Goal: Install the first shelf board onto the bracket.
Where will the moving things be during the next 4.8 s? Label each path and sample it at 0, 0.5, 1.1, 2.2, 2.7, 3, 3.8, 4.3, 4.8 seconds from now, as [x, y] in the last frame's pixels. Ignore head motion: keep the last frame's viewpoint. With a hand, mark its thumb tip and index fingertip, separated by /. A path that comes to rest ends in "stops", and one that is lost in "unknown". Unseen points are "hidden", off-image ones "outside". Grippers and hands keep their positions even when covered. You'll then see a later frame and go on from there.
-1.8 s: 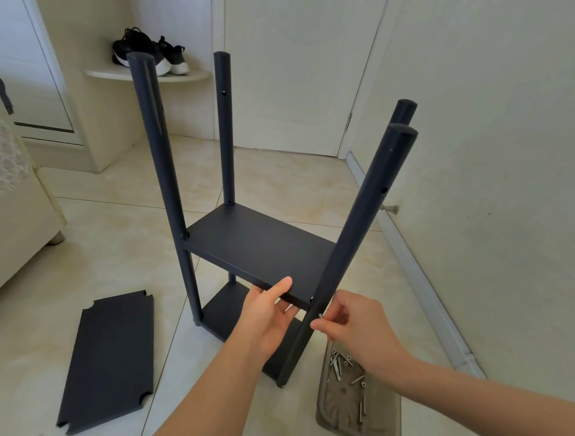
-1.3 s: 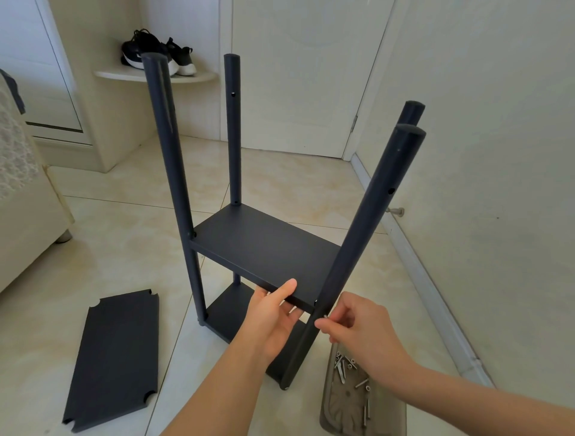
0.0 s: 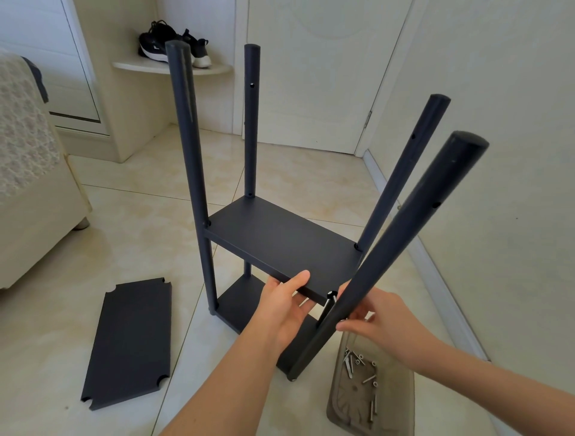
silver bolt: [333, 300] [332, 298] [331, 297] hidden hidden hidden [332, 319] stops
left hand: [311, 274]/[301, 259] [312, 277]/[302, 261] [311, 275]/[301, 260] [309, 277]/[303, 262] [306, 276]/[287, 261] [299, 280]/[261, 256] [299, 284]/[287, 261] [301, 284]/[289, 261] [303, 287]/[291, 262]
right hand: [333, 324]/[335, 303] [325, 319]/[331, 294] [325, 320]/[335, 281] [322, 312]/[334, 258] [322, 312]/[327, 268] [321, 313]/[327, 268] [343, 309]/[350, 266] [373, 373]/[379, 372] [345, 381]/[342, 369]

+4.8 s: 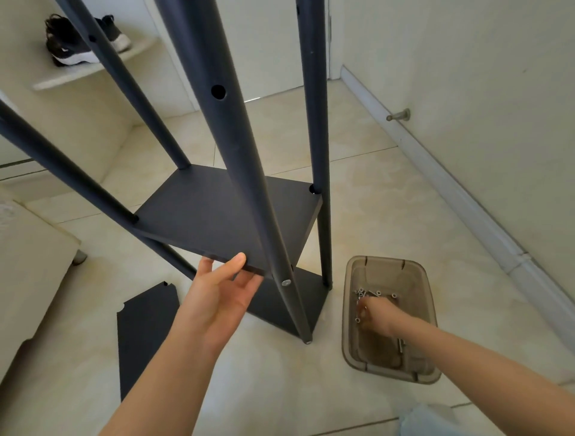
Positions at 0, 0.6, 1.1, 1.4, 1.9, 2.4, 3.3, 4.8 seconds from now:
black four-pole shelf rack: [225, 216] [228, 217] [229, 216] [228, 216] [225, 213] [218, 214] [211, 216] [133, 194]
silver bolt: [287, 282] [287, 282] [287, 282] [287, 282] [287, 282] [287, 282] hidden [188, 229]
small silver nut: hidden hidden hidden [361, 308] [362, 313] hidden hidden [191, 197]
left hand: [247, 258]/[239, 233] [249, 258]/[234, 243] [248, 258]/[234, 242] [248, 258]/[237, 236] [245, 256]/[237, 230] [248, 255]/[236, 232] [252, 256]/[230, 228] [171, 214]/[168, 197]
right hand: [364, 323]/[359, 311] [358, 325]/[351, 314] [361, 320]/[359, 316] [363, 317]/[360, 312] [348, 292]/[343, 291] [291, 284]/[284, 251] [282, 284]/[281, 269] [191, 219]/[196, 216]

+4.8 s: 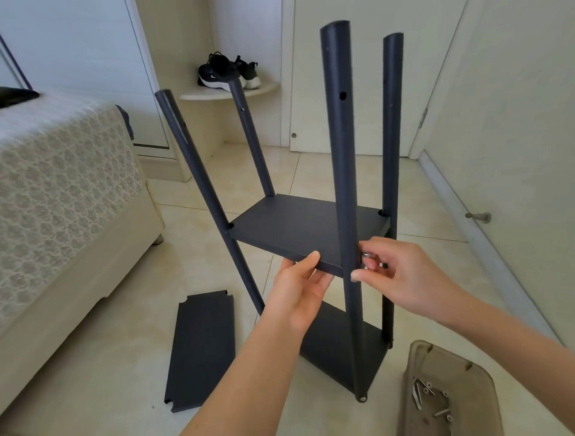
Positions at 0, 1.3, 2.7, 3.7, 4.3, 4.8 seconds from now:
black four-pole shelf rack: [305, 231] [189, 274] [202, 320] [200, 311] [206, 307] [204, 303]
silver bolt: [354, 279] hidden hidden hidden [205, 296] [207, 302]
small silver nut: [367, 255] [215, 255] [208, 307] [213, 284] hidden hidden
left hand: [322, 255]/[315, 238] [209, 286]/[221, 274] [213, 350]/[227, 344] [215, 312]/[219, 267] [210, 297]/[217, 264] [208, 305]/[215, 268]
right hand: [352, 270]/[374, 274] [211, 269]/[212, 267] [202, 320]/[196, 311] [198, 302]/[197, 296] [218, 258]/[219, 269] [197, 262]/[209, 275]

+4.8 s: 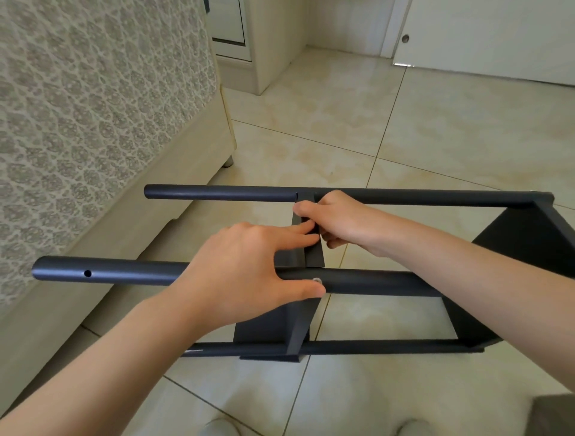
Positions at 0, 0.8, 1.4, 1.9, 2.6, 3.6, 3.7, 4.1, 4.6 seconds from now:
silver bolt: [317, 281] [313, 316] [312, 315] [313, 317] [312, 317] [298, 316] stops
left hand: [327, 293]/[329, 227] [328, 329]/[330, 256] [323, 328]/[325, 253] [324, 325]/[333, 251] [322, 323]/[336, 250] [308, 327]/[321, 253] [309, 324]/[321, 253] stops
right hand: [292, 207]/[309, 229] [296, 222]/[309, 247] [336, 275]/[313, 289] [325, 276]/[320, 284] [330, 279]/[324, 280] [300, 295]/[302, 300] [298, 295]/[302, 300] [295, 295]/[297, 302] [297, 297]/[298, 304]

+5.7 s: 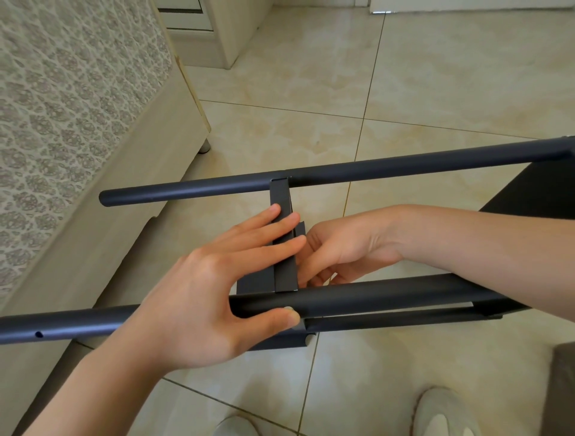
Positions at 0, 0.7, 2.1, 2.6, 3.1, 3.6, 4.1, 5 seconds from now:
black four-pole shelf rack: [285, 266] [285, 267] [284, 267] [287, 267] [289, 267] [288, 272] [293, 292] [294, 293]
silver bolt: [288, 309] [289, 309] [288, 309] [290, 308] [293, 312] [292, 323] [298, 351] [300, 351]
left hand: [300, 314]/[307, 234] [300, 312]/[304, 231] [298, 311]/[305, 231] [302, 312]/[309, 231] [304, 316]/[310, 234] [302, 327]/[311, 242] [312, 355]/[317, 264] [313, 358]/[319, 265]
right hand: [290, 287]/[296, 294] [291, 286]/[299, 294] [284, 287]/[277, 296] [293, 288]/[291, 300] [292, 290]/[286, 300] [291, 299]/[284, 307] [299, 317]/[291, 326] [302, 317]/[303, 324]

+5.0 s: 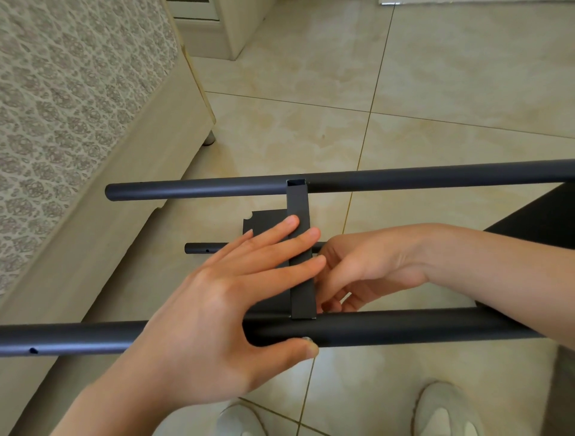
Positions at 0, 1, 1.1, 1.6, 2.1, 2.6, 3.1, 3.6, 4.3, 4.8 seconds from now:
black four-pole shelf rack: [302, 281] [302, 283] [302, 283] [301, 282] [302, 275] [309, 271] [310, 275] [307, 274] [310, 272] [314, 267]
silver bolt: [307, 340] [308, 339] [308, 339] [306, 338] [307, 322] [313, 308] [312, 303] [311, 299] [311, 296] [317, 257]
left hand: [320, 347]/[327, 254] [320, 347]/[326, 252] [320, 345]/[327, 254] [319, 345]/[326, 253] [320, 335]/[330, 239] [310, 309]/[326, 231] [318, 311]/[314, 230] [310, 290]/[311, 219] [232, 289]/[234, 279] [232, 248]/[231, 232]
right hand: [308, 307]/[309, 314] [305, 297]/[308, 311] [308, 306]/[301, 312] [305, 309]/[290, 315] [317, 289]/[320, 315] [370, 304]/[329, 283] [339, 283]/[325, 273] [321, 290]/[323, 279] [355, 300]/[329, 280] [362, 264]/[332, 243]

